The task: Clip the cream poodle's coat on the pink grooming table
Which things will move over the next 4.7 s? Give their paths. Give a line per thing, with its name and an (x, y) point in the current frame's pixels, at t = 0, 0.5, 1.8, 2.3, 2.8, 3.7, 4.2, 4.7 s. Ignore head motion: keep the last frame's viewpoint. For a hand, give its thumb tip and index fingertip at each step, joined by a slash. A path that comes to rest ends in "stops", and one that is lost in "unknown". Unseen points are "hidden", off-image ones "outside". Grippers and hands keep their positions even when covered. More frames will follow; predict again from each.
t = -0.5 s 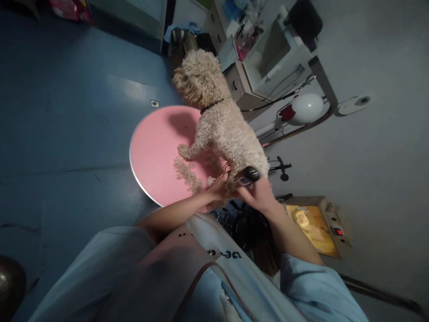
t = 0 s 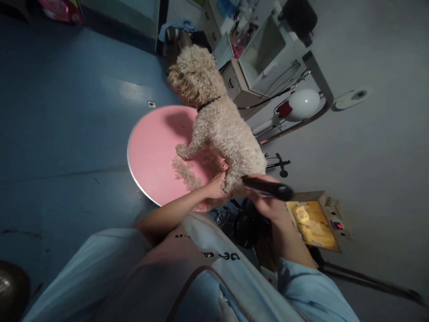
black and silver hair clipper: (267, 188) (258, 201) (271, 203) (256, 191) (238, 179) (233, 158) (236, 166) (228, 122)
cream poodle: (225, 130) (225, 130) (225, 130) (225, 130) (225, 130) (225, 130) (229, 135) (232, 138)
left hand: (233, 196)/(231, 171) (239, 174)/(234, 169) (234, 169)/(231, 173) (230, 169)/(224, 173) (229, 168)/(223, 172) (217, 150)/(217, 153) (201, 77)/(201, 73) (196, 78)/(198, 79)
right hand: (247, 191)/(249, 177) (247, 202)/(250, 190) (254, 203)/(262, 193) (239, 190)/(249, 183) (229, 183)/(233, 173) (227, 163)/(230, 151) (228, 165)/(232, 152) unknown

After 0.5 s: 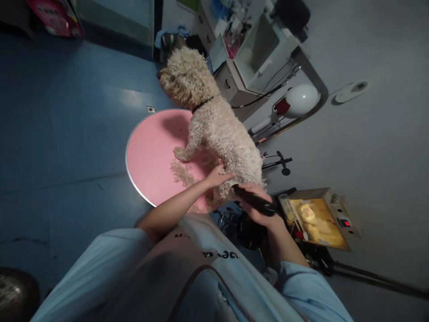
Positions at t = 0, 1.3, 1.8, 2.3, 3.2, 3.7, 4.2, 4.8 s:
black and silver hair clipper: (254, 200) (268, 202) (253, 190) (234, 179) (227, 158) (231, 166) (221, 123) (210, 74)
cream poodle: (220, 130) (220, 130) (220, 130) (220, 130) (220, 130) (225, 136) (227, 138) (228, 133)
left hand: (236, 174)/(232, 169) (231, 169)/(229, 173) (227, 170)/(222, 173) (226, 168)/(221, 172) (213, 151)/(214, 153) (193, 80)/(193, 76) (188, 81)/(190, 82) (187, 83)/(188, 87)
right hand: (243, 201)/(246, 190) (251, 202)/(258, 192) (236, 190)/(244, 182) (226, 183)/(229, 173) (222, 163)/(225, 151) (223, 165)/(227, 152) unknown

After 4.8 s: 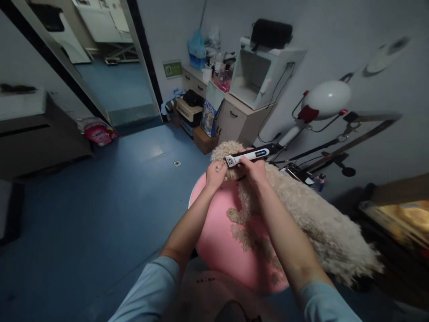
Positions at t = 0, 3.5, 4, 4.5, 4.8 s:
black and silver hair clipper: (247, 157) (245, 216) (244, 238) (228, 228) (215, 203)
cream poodle: (290, 201) hidden hidden hidden (257, 161)
right hand: (241, 156)/(247, 150) (232, 210)/(240, 198) (232, 221)/(235, 216) (224, 209)/(226, 204) (219, 192)/(228, 187)

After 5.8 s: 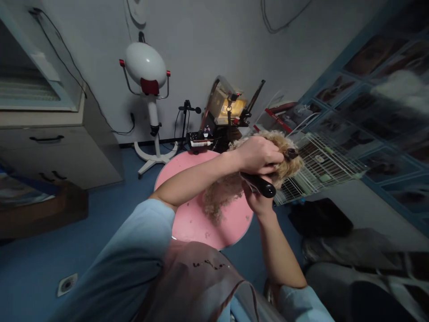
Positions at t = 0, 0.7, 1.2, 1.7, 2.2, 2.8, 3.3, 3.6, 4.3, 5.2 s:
black and silver hair clipper: (259, 184) (250, 179) (240, 179) (243, 180) (252, 185) (239, 188) (231, 192) (243, 188) (235, 187) (219, 193)
cream poodle: (258, 165) (259, 156) (256, 153) (240, 150) (246, 150) (250, 153) stops
left hand: (276, 166)/(272, 163) (284, 160)/(282, 159) (281, 157)/(280, 156) (236, 153)/(231, 157) (247, 152)/(241, 157) (251, 149)/(246, 152) (259, 154)/(254, 156) (262, 154)/(258, 156) (266, 157)/(262, 158) (258, 158)/(253, 160)
right hand: (244, 184)/(251, 176) (234, 176)/(240, 169) (228, 178)/(231, 171) (235, 183)/(235, 173) (244, 186)/(243, 174) (234, 192)/(234, 181) (226, 190)/(229, 183) (231, 188)/(237, 181) (226, 183)/(228, 178) (220, 193)/(217, 185)

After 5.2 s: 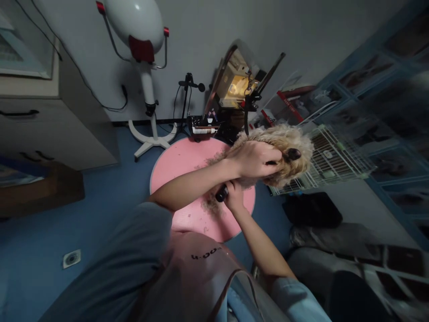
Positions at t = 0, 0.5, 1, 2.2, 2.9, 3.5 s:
black and silver hair clipper: (223, 192) (218, 190) (221, 186) (254, 194) (268, 182) (245, 196)
cream poodle: (271, 157) (269, 156) (269, 154) (275, 163) (280, 160) (280, 161)
left hand: (280, 164)/(271, 165) (273, 161)/(262, 163) (271, 159)/(258, 162) (261, 155)/(250, 162) (264, 161)/(245, 167) (268, 167)/(250, 172)
right hand: (224, 192)/(221, 184) (222, 191)/(218, 181) (223, 191)/(221, 182) (248, 195)/(251, 189) (255, 184)/(259, 179) (238, 196)/(242, 190)

